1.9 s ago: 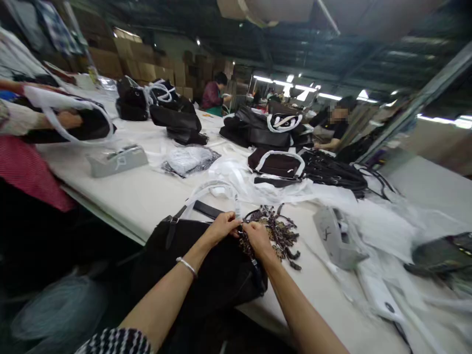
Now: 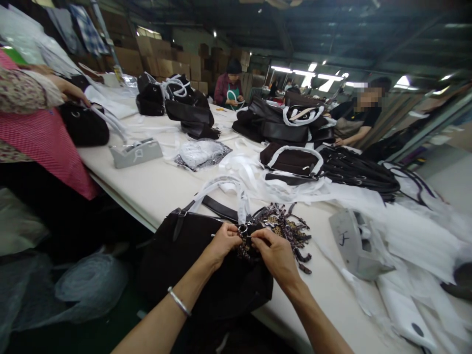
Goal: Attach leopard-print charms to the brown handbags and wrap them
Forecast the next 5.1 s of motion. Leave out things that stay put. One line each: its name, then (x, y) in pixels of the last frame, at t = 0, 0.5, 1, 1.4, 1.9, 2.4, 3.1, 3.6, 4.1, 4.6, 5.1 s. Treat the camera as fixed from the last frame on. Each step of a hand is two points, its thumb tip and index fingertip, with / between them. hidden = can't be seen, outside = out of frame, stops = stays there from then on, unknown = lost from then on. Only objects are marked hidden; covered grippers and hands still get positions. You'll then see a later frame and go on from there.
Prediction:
left hand: (244, 241)/(238, 231) (241, 241)/(238, 234) (246, 243)/(241, 237) (248, 244)/(244, 241) (249, 243)/(245, 240) (247, 232)/(242, 237) (241, 234)/(238, 232) (245, 235)/(241, 236) (242, 230)/(240, 238) (243, 235)/(241, 237) (247, 239)/(241, 240)
right hand: (255, 238)/(251, 239) (253, 237)/(249, 241) (255, 236)/(250, 241) (257, 238)/(253, 242) (254, 235)/(251, 240) (252, 233)/(246, 236) (246, 235)/(241, 231) (244, 236)/(244, 238) (249, 235)/(248, 240) stops

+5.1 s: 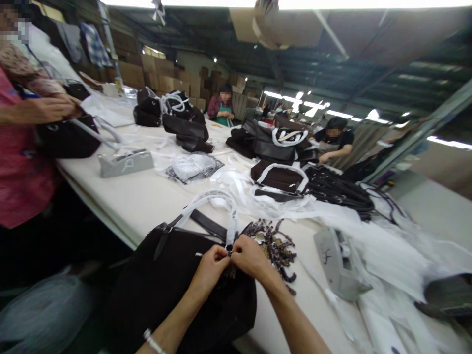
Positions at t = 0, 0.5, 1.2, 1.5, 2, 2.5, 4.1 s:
dark brown handbag with white-wrapped handles: (188, 285) (189, 260) (186, 283) (186, 284) (187, 283) (186, 283) (188, 280)
left hand: (232, 257)/(227, 258) (223, 250)/(228, 252) (221, 257)/(227, 259) (224, 254)/(227, 257) (217, 234)/(218, 238) (226, 241)/(226, 242) (221, 238)/(226, 231)
right hand: (238, 253)/(233, 258) (233, 252)/(229, 253) (234, 255)/(229, 258) (234, 256)/(229, 258) (238, 240)/(234, 243) (229, 240)/(230, 243) (234, 240)/(229, 233)

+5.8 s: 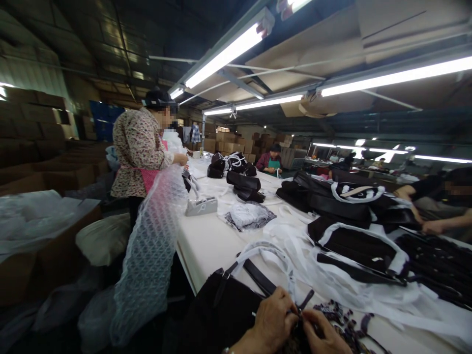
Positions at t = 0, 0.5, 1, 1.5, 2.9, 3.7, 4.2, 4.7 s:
dark brown handbag with white-wrapped handles: (230, 320) (233, 318) (239, 325) (247, 351) (244, 351) (243, 353) outside (237, 347)
leopard-print flower charm with beaded tassels: (294, 339) (298, 344) (294, 343) (286, 340) (289, 346) (289, 349) (288, 348) (298, 347)
left hand: (296, 320)/(299, 315) (298, 321)/(306, 322) (300, 312)/(299, 315) (292, 297)/(290, 304) (296, 313)/(296, 322) (295, 317)/(297, 324) (218, 284)/(212, 268) (300, 350)/(287, 336)

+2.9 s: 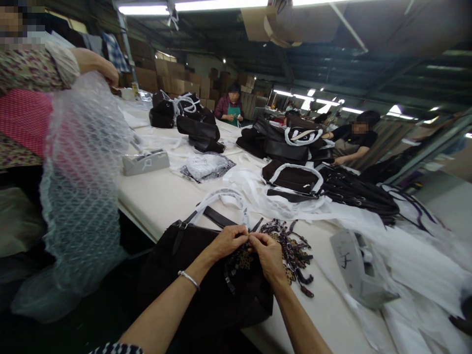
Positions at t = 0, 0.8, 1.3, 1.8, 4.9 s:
left hand: (248, 237)/(248, 242) (248, 239)/(249, 243) (175, 235)/(167, 223) (250, 258)/(241, 252) unknown
right hand: (250, 235)/(249, 235) (249, 237)/(249, 238) (267, 258)/(268, 263) (261, 261)/(263, 258) unknown

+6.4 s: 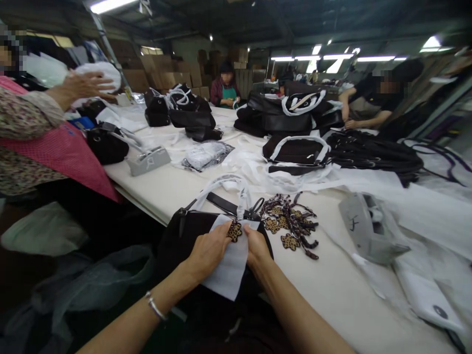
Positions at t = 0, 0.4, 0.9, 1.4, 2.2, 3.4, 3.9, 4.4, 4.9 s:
dark brown handbag with white-wrapped handles: (212, 254) (212, 254) (212, 254) (212, 254) (212, 254) (212, 254) (212, 254) (212, 263) (216, 266)
leopard-print flower charm with beaded tassels: (235, 231) (231, 234) (230, 244) (230, 245) (233, 249) (231, 248) (218, 259) (221, 235) hidden
white foam wrapping sheet: (229, 264) (229, 269) (219, 279) (221, 283) (229, 287) (229, 284) (224, 287) (204, 266) (198, 241)
left hand: (229, 238)/(232, 223) (225, 251)/(235, 234) (220, 231)/(217, 228) (217, 242)/(222, 258) (228, 244)/(232, 251) (235, 244)/(237, 242) (232, 247)/(233, 250) (220, 236)/(220, 230) (222, 238)/(220, 235)
right hand: (241, 224)/(239, 225) (234, 223)/(232, 226) (229, 235)/(230, 230) (236, 225)/(228, 230) (246, 224)/(248, 226) (253, 241)/(248, 243) (232, 240)/(222, 227) (228, 235)/(229, 233) (228, 225)/(231, 230)

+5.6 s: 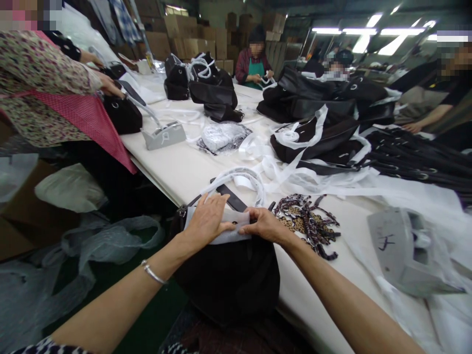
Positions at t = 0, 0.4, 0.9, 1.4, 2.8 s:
dark brown handbag with white-wrapped handles: (224, 265) (222, 265) (221, 264) (225, 271) (247, 276)
white foam wrapping sheet: (218, 226) (217, 231) (219, 236) (214, 249) (239, 264)
left hand: (234, 224)/(232, 205) (230, 232)/(230, 225) (225, 244)/(228, 240) (231, 252)/(226, 239) (264, 247)/(257, 245)
right hand: (240, 233)/(244, 225) (238, 229)/(241, 224) (249, 231)/(241, 234) (237, 245)/(236, 241) (269, 235)/(265, 210)

